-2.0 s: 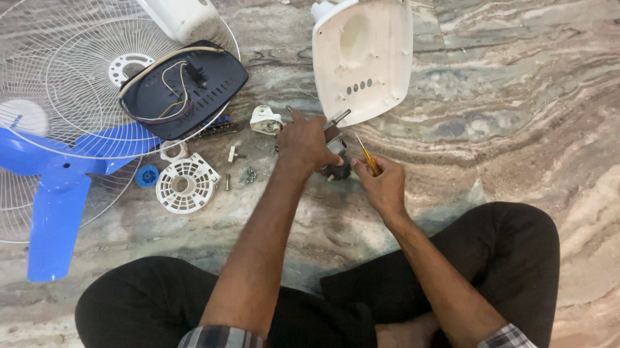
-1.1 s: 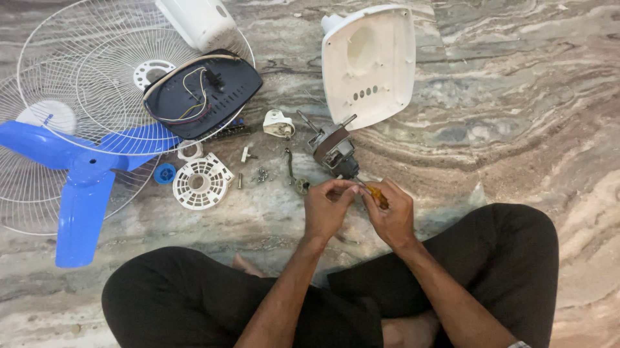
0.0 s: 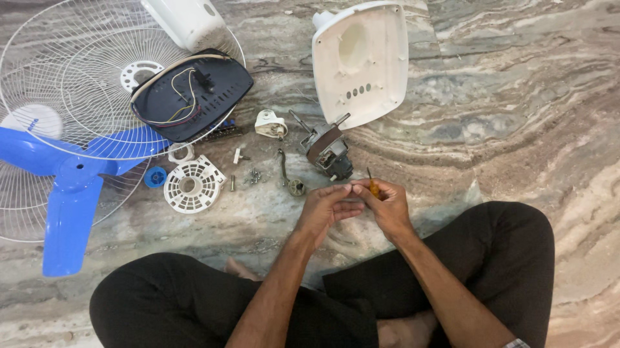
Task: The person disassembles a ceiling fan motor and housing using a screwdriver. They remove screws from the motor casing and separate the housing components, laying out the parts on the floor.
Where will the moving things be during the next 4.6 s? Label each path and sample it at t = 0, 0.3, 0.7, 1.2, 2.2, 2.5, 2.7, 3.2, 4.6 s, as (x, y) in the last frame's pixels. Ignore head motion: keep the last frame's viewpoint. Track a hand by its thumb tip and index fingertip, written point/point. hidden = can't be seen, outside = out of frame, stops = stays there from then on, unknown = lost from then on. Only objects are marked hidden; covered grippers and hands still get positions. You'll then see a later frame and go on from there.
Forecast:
yellow-handled screwdriver: (373, 187) (372, 188) (392, 163) (378, 166) (290, 191) (360, 177) (399, 182) (370, 180) (376, 182)
metal fan motor: (326, 150) (326, 150) (326, 150) (326, 150) (326, 150) (326, 150) (326, 150) (328, 144) (338, 156)
small metal screw: (352, 186) (350, 187) hidden hidden hidden (290, 198) stops
left hand: (348, 186)/(358, 189) (348, 187)/(355, 192) (346, 177)/(349, 183) (320, 172)/(325, 179) (400, 222)/(395, 206) (394, 233)/(389, 227) (374, 210)/(372, 200) (347, 177)/(314, 145) (318, 151)/(309, 143)
right hand: (357, 190)/(354, 184) (355, 191)/(354, 187) (376, 163)/(377, 164) (367, 169)/(373, 166) (290, 197)/(290, 185) (344, 176)/(348, 164) (386, 175)/(392, 179) (360, 178)/(359, 164) (349, 185)/(364, 180)

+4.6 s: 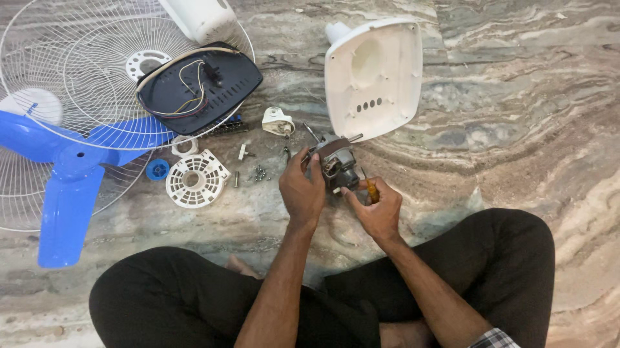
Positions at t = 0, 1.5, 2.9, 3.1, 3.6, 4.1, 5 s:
yellow-handled screwdriver: (371, 189) (383, 91) (361, 191) (366, 191) (371, 188) (384, 182) (392, 179)
metal fan motor: (335, 161) (339, 162) (345, 159) (347, 159) (351, 158) stops
white plastic fan base: (373, 78) (326, 37) (307, 27) stops
left hand: (316, 157)/(307, 147) (359, 179)/(314, 145) (348, 164)/(322, 149) (347, 163)/(324, 148) (341, 164)/(328, 148) (341, 163)/(327, 151) (350, 170)/(330, 150)
right hand: (345, 190)/(360, 187) (373, 96)/(369, 94) (344, 202)/(359, 189) (350, 197)/(363, 188) (355, 187)/(369, 188) (363, 182)/(376, 187) (366, 176)/(377, 175)

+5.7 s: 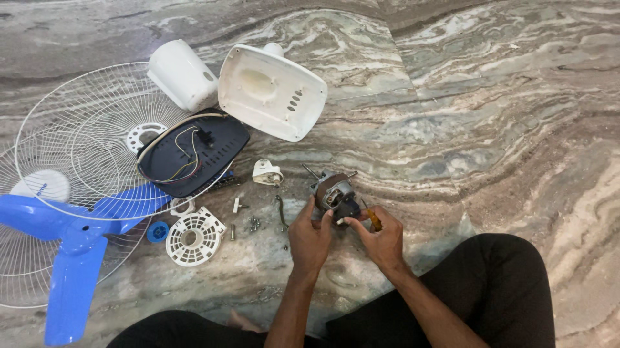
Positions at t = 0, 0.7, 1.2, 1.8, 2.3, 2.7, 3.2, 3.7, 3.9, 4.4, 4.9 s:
yellow-handled screwdriver: (372, 217) (366, 211) (354, 215) (343, 216) (344, 217) (344, 218) (339, 218) (340, 219) (345, 218) (349, 218) (350, 220)
metal fan motor: (335, 194) (331, 188) (323, 193) stops
left hand: (330, 211)/(311, 194) (332, 215)/(311, 191) (344, 223)/(314, 173) (338, 225)/(311, 171) (337, 225)/(309, 171) (337, 225)/(309, 171) (335, 226)/(308, 172) (339, 225)/(311, 172) stops
right hand: (348, 220)/(362, 216) (351, 218)/(361, 204) (358, 220)/(354, 215) (348, 220)/(344, 220) (347, 221)/(344, 217) (346, 222)/(343, 217) (345, 223)/(340, 230) (341, 224)/(346, 226) (344, 222)/(352, 220) stops

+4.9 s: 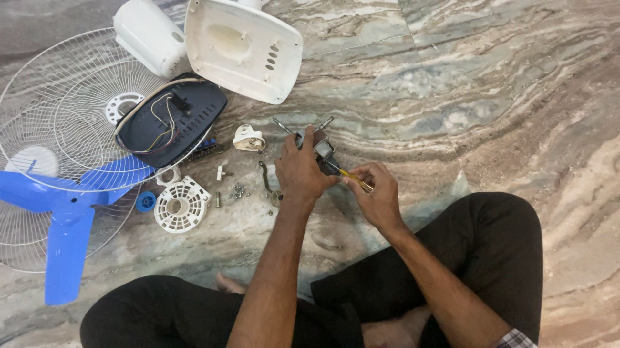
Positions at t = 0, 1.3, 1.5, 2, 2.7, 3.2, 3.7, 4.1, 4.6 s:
left hand: (340, 182)/(310, 125) (341, 181)/(302, 128) (343, 177)/(298, 128) (344, 174)/(298, 126) (344, 177)/(298, 126) (326, 163)/(300, 128) (325, 167)/(300, 127) stops
right hand: (345, 180)/(353, 175) (351, 177)/(351, 183) (347, 179)/(353, 178) (356, 172)/(362, 179) (356, 181)/(361, 176) (356, 180)/(363, 180) (358, 179)/(361, 180) (352, 183)/(361, 173) (355, 183)/(362, 180)

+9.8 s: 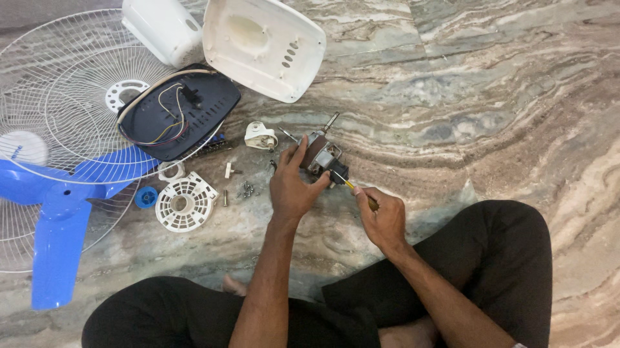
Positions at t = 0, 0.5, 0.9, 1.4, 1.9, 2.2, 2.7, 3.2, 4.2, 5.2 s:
yellow-handled screwdriver: (355, 189) (352, 188) (359, 186) (359, 185) (352, 169) (338, 164) (346, 155) (352, 157) stops
left hand: (328, 176)/(304, 134) (328, 176)/(304, 135) (327, 176)/(305, 135) (329, 175)/(305, 134) (332, 174)/(307, 135) (334, 176)/(314, 133) stops
right hand: (356, 190)/(358, 190) (357, 189)/(352, 198) (356, 191)/(360, 181) (358, 191)/(364, 183) (340, 174)/(346, 168) (338, 176)/(345, 169) (337, 176)/(346, 171) (339, 175)/(348, 172) (339, 175)/(349, 171) (344, 176)/(354, 174)

